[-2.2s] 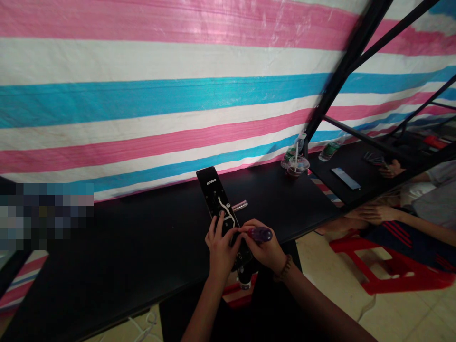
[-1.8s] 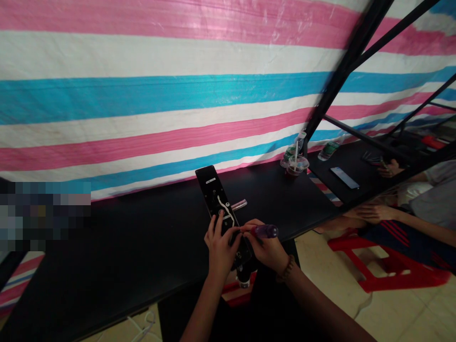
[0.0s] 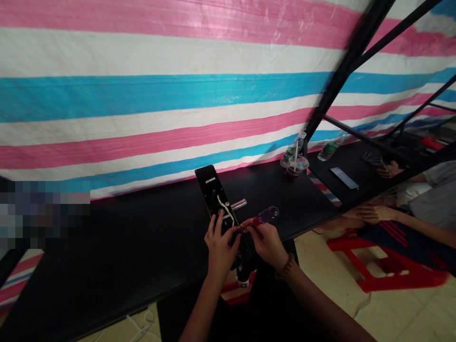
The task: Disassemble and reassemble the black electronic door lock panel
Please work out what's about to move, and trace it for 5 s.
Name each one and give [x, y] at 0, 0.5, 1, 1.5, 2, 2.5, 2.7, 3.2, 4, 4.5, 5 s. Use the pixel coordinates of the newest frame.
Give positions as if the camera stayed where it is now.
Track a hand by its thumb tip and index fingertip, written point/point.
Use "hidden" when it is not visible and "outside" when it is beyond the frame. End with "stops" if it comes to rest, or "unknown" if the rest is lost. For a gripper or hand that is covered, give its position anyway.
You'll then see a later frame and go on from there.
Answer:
purple-handled screwdriver: [262, 219] [264, 219] [259, 231] [264, 221] [266, 221] [269, 220] [266, 223] [252, 227] [253, 222] [250, 226] [251, 222]

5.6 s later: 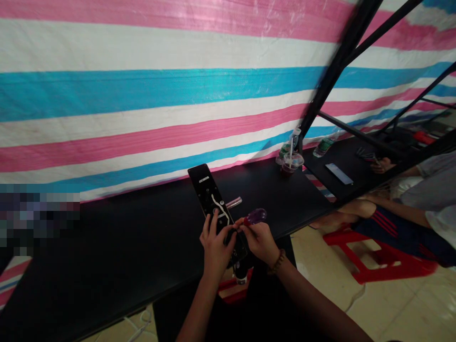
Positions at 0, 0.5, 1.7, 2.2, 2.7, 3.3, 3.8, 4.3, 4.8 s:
purple-handled screwdriver: [252, 219] [250, 223] [247, 222] [246, 231] [248, 229] [247, 225] [251, 224] [255, 224] [277, 216]
right hand: [242, 227]/[234, 230] [241, 231]/[233, 232] [238, 232]/[228, 228] [238, 236]/[231, 234] [237, 235]/[230, 232] [237, 233]/[230, 231] [239, 232]/[233, 232] [241, 232]/[234, 233] [256, 227]/[248, 227]

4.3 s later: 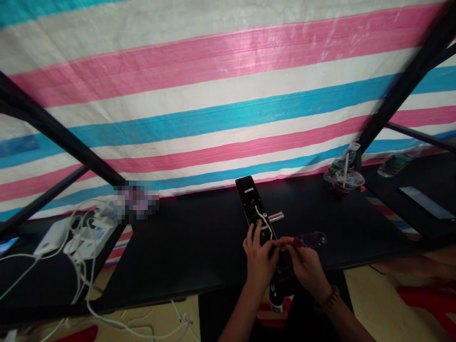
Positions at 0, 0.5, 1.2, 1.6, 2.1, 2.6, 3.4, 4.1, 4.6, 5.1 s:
purple-handled screwdriver: [304, 241] [332, 239] [335, 237] [335, 239] [326, 242] [314, 240] [312, 240] [298, 239] [292, 234] [290, 233]
right hand: [288, 247]/[279, 246] [305, 245]/[296, 243] [310, 244]/[301, 243] [310, 246]/[301, 245] [301, 242]/[291, 241] [293, 242]/[284, 243] [291, 243]/[283, 247] [282, 242]/[281, 243] [281, 242]/[278, 241] [281, 241]/[277, 239]

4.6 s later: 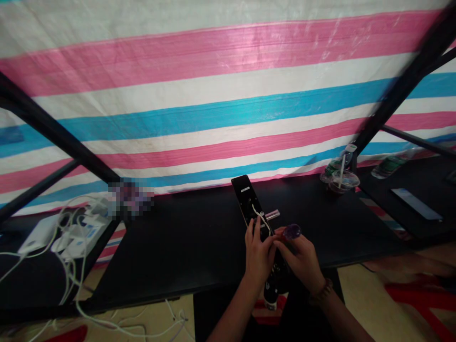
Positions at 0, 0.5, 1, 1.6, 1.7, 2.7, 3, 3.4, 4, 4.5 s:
purple-handled screwdriver: [289, 233] [287, 232] [288, 233] [287, 235] [289, 238] [288, 236] [288, 237] [293, 241] [297, 241] [302, 238]

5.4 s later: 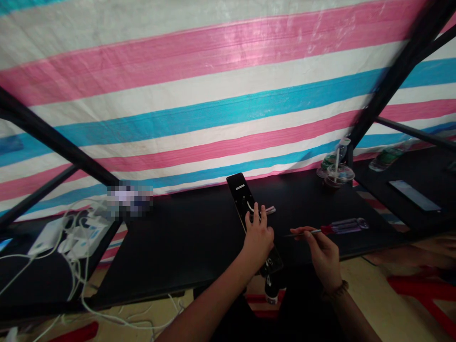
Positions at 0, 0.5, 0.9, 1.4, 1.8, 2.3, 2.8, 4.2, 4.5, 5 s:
purple-handled screwdriver: [331, 229] [335, 230] [334, 229] [270, 221] [265, 224] [266, 232] [265, 235] [263, 226] stops
left hand: [271, 238]/[269, 235] [271, 236]/[270, 234] [270, 232]/[271, 232] [266, 235]/[268, 230] [257, 248]/[253, 233] [160, 206]/[154, 202] [144, 187]/[137, 182] [255, 245]/[257, 236] stops
right hand: [305, 233]/[299, 232] [310, 234]/[303, 233] [309, 233]/[303, 234] [273, 233]/[271, 233] [267, 237]/[263, 234] [267, 242]/[266, 240] [267, 247]/[267, 241] [268, 239]/[268, 242] stops

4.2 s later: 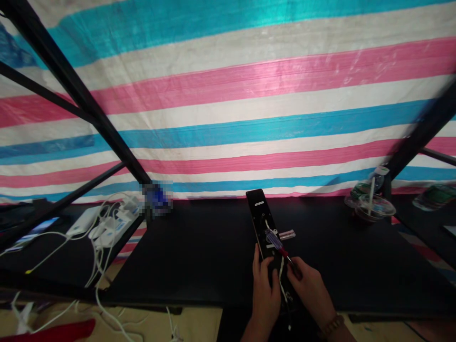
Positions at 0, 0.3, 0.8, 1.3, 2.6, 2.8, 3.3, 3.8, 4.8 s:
purple-handled screwdriver: [281, 249] [276, 251] [277, 248] [273, 249] [314, 262] [330, 281] [338, 291] [327, 290] [320, 276]
left hand: [271, 270]/[274, 260] [271, 271]/[273, 260] [271, 271]/[274, 260] [271, 272]/[273, 261] [283, 277]/[289, 269] [280, 272]/[289, 269] [281, 275]/[290, 268] [277, 275]/[289, 267] [283, 269]/[290, 265]
right hand: [287, 266]/[285, 270] [288, 268]/[287, 273] [287, 267]/[289, 272] [287, 267]/[287, 273] [306, 278]/[303, 279] [305, 280]/[303, 281] [307, 282]/[302, 280] [302, 281]/[298, 278] [296, 272]/[292, 270]

